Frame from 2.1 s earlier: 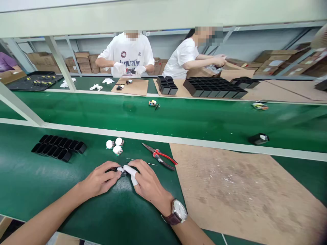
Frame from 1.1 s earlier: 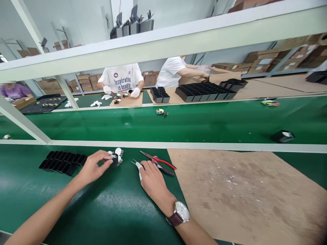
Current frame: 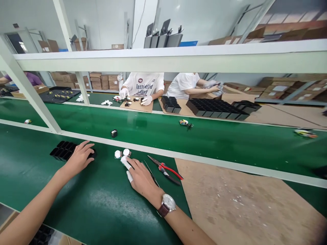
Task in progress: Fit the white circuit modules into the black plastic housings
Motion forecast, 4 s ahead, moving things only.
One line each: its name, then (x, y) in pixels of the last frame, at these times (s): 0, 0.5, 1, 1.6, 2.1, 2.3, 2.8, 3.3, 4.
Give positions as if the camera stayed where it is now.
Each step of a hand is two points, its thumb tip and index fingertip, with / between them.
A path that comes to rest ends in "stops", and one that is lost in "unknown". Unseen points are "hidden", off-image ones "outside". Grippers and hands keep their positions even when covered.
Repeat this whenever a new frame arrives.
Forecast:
black plastic housing: (90, 152) (113, 170) (123, 170) (120, 173) (122, 173) (123, 172) (124, 173) (124, 175) (122, 173)
white circuit module: (124, 160) (127, 174) (132, 175) (135, 172) (130, 176) (130, 177) (130, 177) (128, 176) (124, 174)
left hand: (94, 156)/(94, 155) (118, 175)/(117, 178) (120, 188)/(123, 162) (117, 194)/(123, 165) (123, 185)/(128, 166) (123, 185)/(127, 171) (124, 185)/(129, 172) (125, 190)/(129, 176) (123, 182)/(126, 173)
right hand: (132, 172)/(124, 166) (133, 179)/(126, 172) (136, 180)/(132, 171) (137, 178)/(136, 167) (134, 184)/(130, 173) (134, 185)/(131, 173) (133, 185)/(129, 175) (130, 187)/(128, 183) (152, 176)/(145, 173)

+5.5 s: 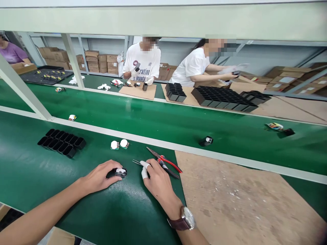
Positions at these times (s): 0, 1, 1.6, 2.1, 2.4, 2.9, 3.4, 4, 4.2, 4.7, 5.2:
black plastic housing: (118, 173) (136, 155) (134, 125) stops
white circuit module: (121, 171) (134, 148) (135, 124) stops
white circuit module: (73, 118) (73, 118) (95, 119) (124, 172) (123, 174) (127, 174) (133, 170) (129, 170) (129, 171) (127, 171) (122, 167)
black plastic housing: hidden hidden hidden hidden (79, 143) (111, 162) (120, 165) (119, 169) (120, 170) (118, 172) (120, 169)
metal tweezers: (142, 165) (142, 165) (149, 166) stops
left hand: (120, 178)/(123, 168) (117, 148)/(114, 147) (101, 119)/(98, 115) (119, 173)/(128, 156) (85, 143)/(82, 138) (115, 169)/(113, 165) (119, 173)/(123, 153) (120, 174)/(127, 157) (120, 175)/(127, 158) (121, 179)/(126, 162) (118, 175)/(123, 155)
right hand: (148, 167)/(142, 164) (143, 169)/(137, 167) (147, 166)/(141, 163) (134, 172)/(130, 165) (123, 181)/(121, 173) (132, 175)/(126, 168) (136, 174)/(132, 166) (134, 177)/(128, 170) (133, 178)/(127, 170) (130, 178)/(129, 177) (131, 175)/(128, 165)

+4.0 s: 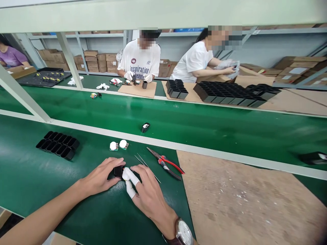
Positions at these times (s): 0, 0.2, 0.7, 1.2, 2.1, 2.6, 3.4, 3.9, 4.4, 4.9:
white circuit module: (126, 174) (126, 174) (124, 174) (120, 170) hidden hidden (121, 172) stops
black plastic housing: (118, 171) (119, 172) (117, 174) (118, 172) (118, 179) (116, 177) (118, 174) stops
metal tweezers: (148, 168) (148, 168) (148, 168) (148, 168) (148, 168) (148, 168) (135, 175) stops
left hand: (118, 176)/(125, 159) (119, 177)/(126, 161) (120, 181)/(125, 164) (116, 178)/(121, 157) (122, 183)/(126, 163) (122, 183)/(127, 163) (122, 178)/(123, 169) stops
right hand: (133, 180)/(126, 173) (132, 181)/(125, 172) (129, 181)/(127, 180) (130, 177)/(126, 167) (127, 184)/(121, 179) (127, 184)/(121, 179) (143, 180)/(137, 184) (143, 180)/(137, 185) stops

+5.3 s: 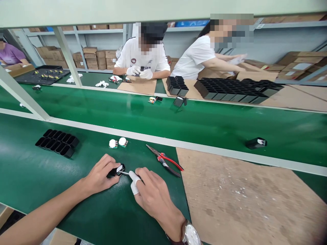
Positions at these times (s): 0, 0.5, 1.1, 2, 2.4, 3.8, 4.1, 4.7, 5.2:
white circuit module: (120, 169) (120, 168) (120, 169) (122, 165) (122, 167) (107, 122) stops
black plastic housing: (117, 171) (117, 170) (117, 171) (120, 167) (122, 169) (107, 124) stops
black plastic housing: hidden hidden hidden hidden hidden hidden (69, 146) (109, 165) (106, 162)
white circuit module: (123, 142) (123, 142) (123, 142) (123, 142) (123, 142) (123, 142) (123, 142) (122, 149) (120, 175)
metal tweezers: (132, 176) (132, 175) (134, 172) (140, 162) (141, 163) (146, 164) stops
left hand: (117, 171)/(121, 166) (118, 171)/(122, 165) (119, 173)/(122, 166) (116, 172)/(119, 166) (116, 173)/(123, 170) (87, 117)/(85, 113) (78, 138)/(71, 140) (116, 166)/(112, 170) (115, 162)/(114, 161)
right hand: (142, 181)/(139, 191) (142, 181)/(138, 190) (142, 177)/(137, 183) (146, 168)/(142, 165) (141, 168)/(137, 164) (149, 164)/(141, 158) (145, 163)/(138, 156) (125, 153)/(124, 149) (123, 181)/(116, 166)

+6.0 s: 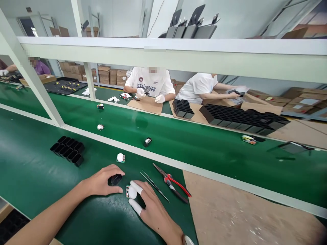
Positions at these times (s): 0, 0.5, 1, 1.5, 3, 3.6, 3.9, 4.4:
black plastic housing: (115, 180) (117, 182) (117, 182) (117, 182) (116, 181) (122, 178) (124, 183) (123, 186)
white circuit module: (131, 193) (130, 193) (129, 192) (130, 193) (138, 184) (131, 184) (132, 189) (130, 189)
white circuit module: (101, 127) (101, 127) (135, 142) (128, 163) (121, 158) stops
left hand: (121, 193)/(125, 176) (116, 139)/(115, 131) (133, 143)/(132, 135) (133, 166)/(132, 158) (124, 188)/(124, 166) (123, 185)/(125, 169) (122, 190)/(129, 171) (122, 190)/(131, 175)
right hand: (134, 199)/(131, 183) (134, 199)/(128, 186) (130, 201)/(128, 192) (133, 199)/(129, 192) (143, 191)/(142, 179) (137, 189)/(135, 178) (139, 197)/(138, 184) (136, 197)/(134, 184)

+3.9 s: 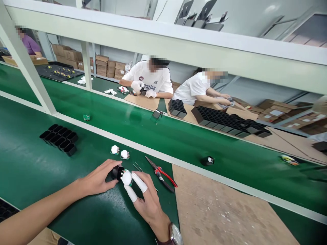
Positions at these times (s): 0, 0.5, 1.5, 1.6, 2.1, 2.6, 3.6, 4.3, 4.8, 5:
black plastic housing: (118, 173) (116, 175) (115, 178) (114, 178) (121, 181) stops
white circuit module: (126, 178) (125, 178) (119, 178) (119, 178) (121, 179) stops
white circuit module with green board: (87, 117) (87, 117) (87, 117) (87, 117) (117, 128) (116, 146) (104, 152) stops
metal tweezers: (142, 174) (142, 174) (142, 174) (142, 174) (142, 174) (142, 174) (134, 183) (134, 184) (143, 173) (139, 174)
left hand: (116, 180)/(123, 162) (115, 179)/(125, 165) (119, 186)/(126, 173) (117, 185)/(125, 171) (117, 132)/(119, 124) (115, 139)/(109, 147) (120, 186)/(126, 167) (120, 187)/(127, 170) (120, 187)/(127, 181) (120, 187)/(126, 177)
right hand: (132, 185)/(133, 173) (129, 185)/(129, 173) (122, 188)/(122, 182) (122, 187)/(121, 181) (124, 186)/(120, 181) (125, 186)/(120, 183) (141, 187)/(134, 187) (140, 187)/(135, 195) (149, 177)/(144, 172) (145, 177)/(140, 175)

